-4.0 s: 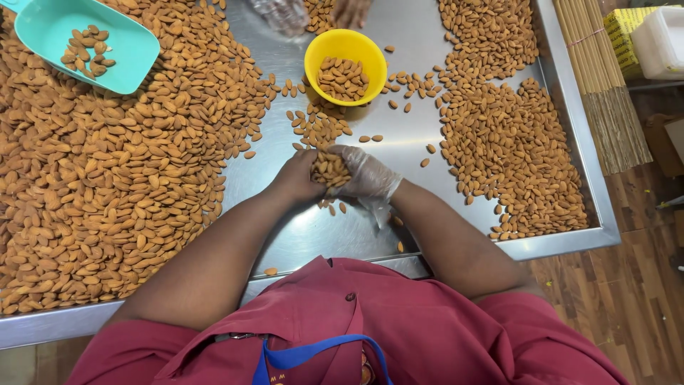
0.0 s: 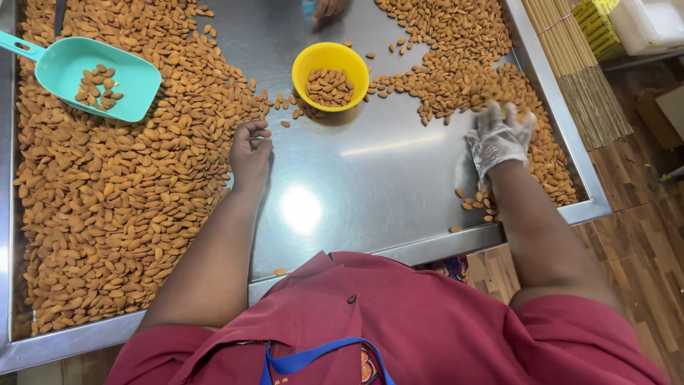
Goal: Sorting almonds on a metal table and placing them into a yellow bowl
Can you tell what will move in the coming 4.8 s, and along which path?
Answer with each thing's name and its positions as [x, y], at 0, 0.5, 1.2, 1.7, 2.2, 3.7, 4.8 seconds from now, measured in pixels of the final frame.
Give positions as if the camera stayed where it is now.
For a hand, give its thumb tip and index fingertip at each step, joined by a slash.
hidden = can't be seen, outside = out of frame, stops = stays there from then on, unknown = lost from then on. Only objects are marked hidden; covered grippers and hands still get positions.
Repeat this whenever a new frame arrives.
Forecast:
handful of almonds: hidden hidden [201, 177] [264, 140] [332, 164] stops
left hand: [267, 142]/[266, 126] [265, 139]/[264, 122] [265, 134]/[268, 122] [269, 141]/[253, 123] [300, 148]/[297, 130] [296, 174]/[303, 162] [295, 171]/[294, 164]
right hand: [466, 141]/[469, 115] [426, 156]/[420, 115] [263, 130]/[240, 127] [262, 140]/[249, 104] [351, 145]/[357, 120] [337, 166]/[340, 155] [357, 144]/[352, 131]

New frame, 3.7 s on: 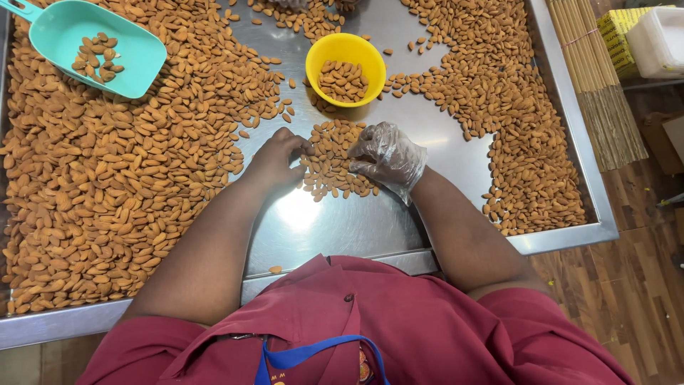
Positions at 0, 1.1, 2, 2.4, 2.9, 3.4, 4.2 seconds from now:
left hand: [301, 168]/[310, 156] [301, 165]/[300, 157] [309, 148]/[319, 141] [308, 147]/[312, 142] [308, 165]/[312, 157] [312, 150]/[318, 146] [318, 150]/[324, 145]
right hand: [345, 164]/[349, 152] [368, 143]/[364, 129] [371, 132]/[371, 132] [365, 146]/[363, 145] [358, 153]/[362, 148] [385, 125]/[383, 129] [379, 124]/[375, 131]

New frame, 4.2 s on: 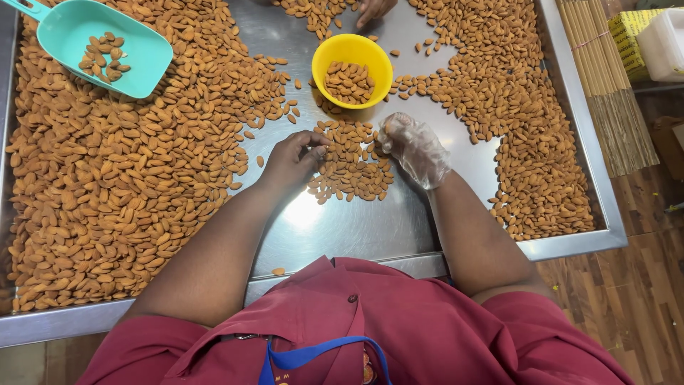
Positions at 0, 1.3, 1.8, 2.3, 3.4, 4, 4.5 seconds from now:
left hand: [324, 149]/[329, 145] [317, 151]/[311, 124] [304, 211]/[302, 145] [342, 180]/[337, 147] [323, 147]/[317, 162] [341, 182]/[348, 181] [332, 164]/[343, 164]
right hand: [386, 124]/[382, 131] [392, 120]/[388, 110] [384, 209]/[383, 139] [340, 172]/[335, 139] [374, 134]/[372, 134] [363, 169]/[362, 170] [363, 172]/[357, 168]

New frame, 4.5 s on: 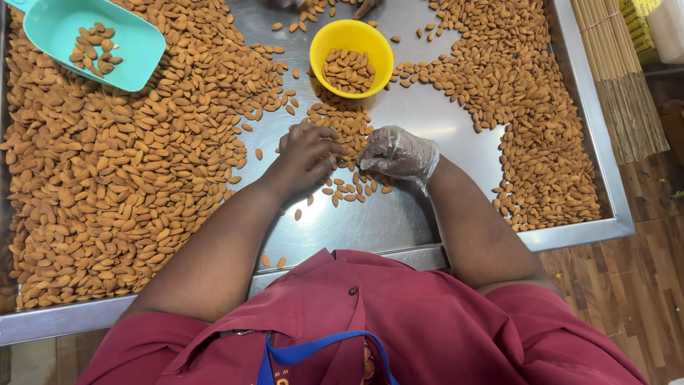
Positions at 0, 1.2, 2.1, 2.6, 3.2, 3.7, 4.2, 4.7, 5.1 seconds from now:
handful of almonds: [348, 144] [348, 144] [348, 144] [348, 144] [337, 167] [334, 157] stops
left hand: [332, 157]/[343, 156] [294, 128]/[294, 113] [311, 149]/[310, 134] [300, 172]/[301, 160] [303, 182]/[312, 136] [309, 242]/[316, 234] [295, 193]/[291, 156] [288, 180]/[293, 156] [297, 166]/[296, 145]
right hand: [363, 164]/[358, 160] [366, 106]/[369, 93] [374, 128]/[374, 123] [381, 139]/[380, 137] [373, 149]/[374, 142] [393, 223]/[344, 235] [386, 135]/[388, 122] [354, 131]/[359, 133] [354, 136]/[349, 135]

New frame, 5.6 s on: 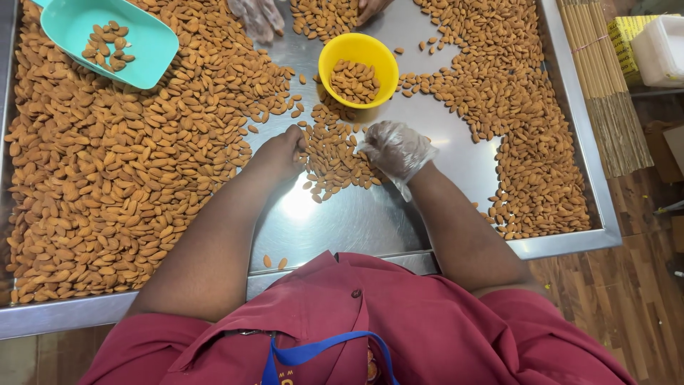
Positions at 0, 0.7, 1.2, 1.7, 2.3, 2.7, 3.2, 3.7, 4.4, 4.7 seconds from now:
handful of almonds: [336, 157] [341, 158] [348, 141] [346, 155] [346, 155] [346, 155] [348, 179] [351, 183] [346, 183] [342, 178]
left hand: [301, 168]/[301, 148] [316, 200]/[303, 140] [339, 166]/[339, 127] [297, 132]/[294, 103] [288, 129]/[283, 107] [313, 140]/[314, 115] [321, 151]/[333, 135] [316, 129]/[318, 104] [334, 143]/[334, 122] [302, 202]/[292, 155]
right hand: [367, 135]/[366, 132] [371, 203]/[371, 145] [344, 162]/[352, 116] [409, 111]/[411, 91] [408, 111]/[406, 103] [391, 111]/[384, 109] [357, 139]/[345, 137] [377, 118]/[381, 108] [359, 150]/[353, 136] [388, 191]/[393, 151]

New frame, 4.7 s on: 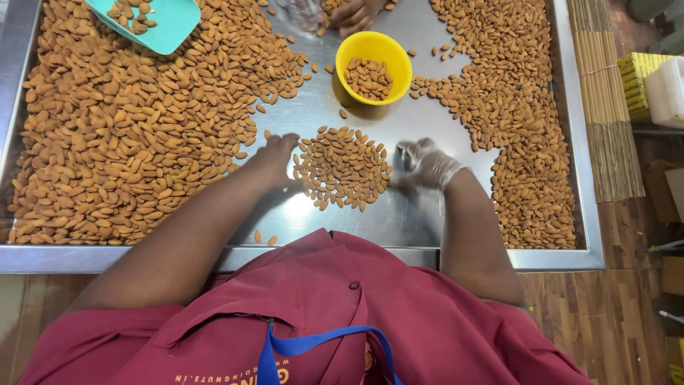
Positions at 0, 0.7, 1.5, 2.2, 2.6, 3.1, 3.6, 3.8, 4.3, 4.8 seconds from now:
handful of almonds: [342, 167] [341, 168] [332, 167] [348, 166] [348, 166] [348, 166] [348, 166] [348, 166] [347, 167] [356, 130]
left hand: [300, 184]/[297, 138] [308, 164]/[311, 138] [303, 147]/[308, 139] [301, 145]/[307, 138] [305, 143]/[309, 134] [304, 144]/[310, 138] [304, 147]/[310, 139] [305, 147]/[311, 140] [328, 206]/[322, 144] [351, 150]/[359, 102]
right hand: [384, 184]/[395, 148] [354, 139]/[355, 140] [350, 138]/[350, 133] [391, 125]/[391, 124] [361, 108]/[362, 103] [384, 137]/[383, 133] [397, 139]/[403, 142] [394, 122]/[396, 120] [363, 208]/[364, 148] [367, 142]/[368, 105]

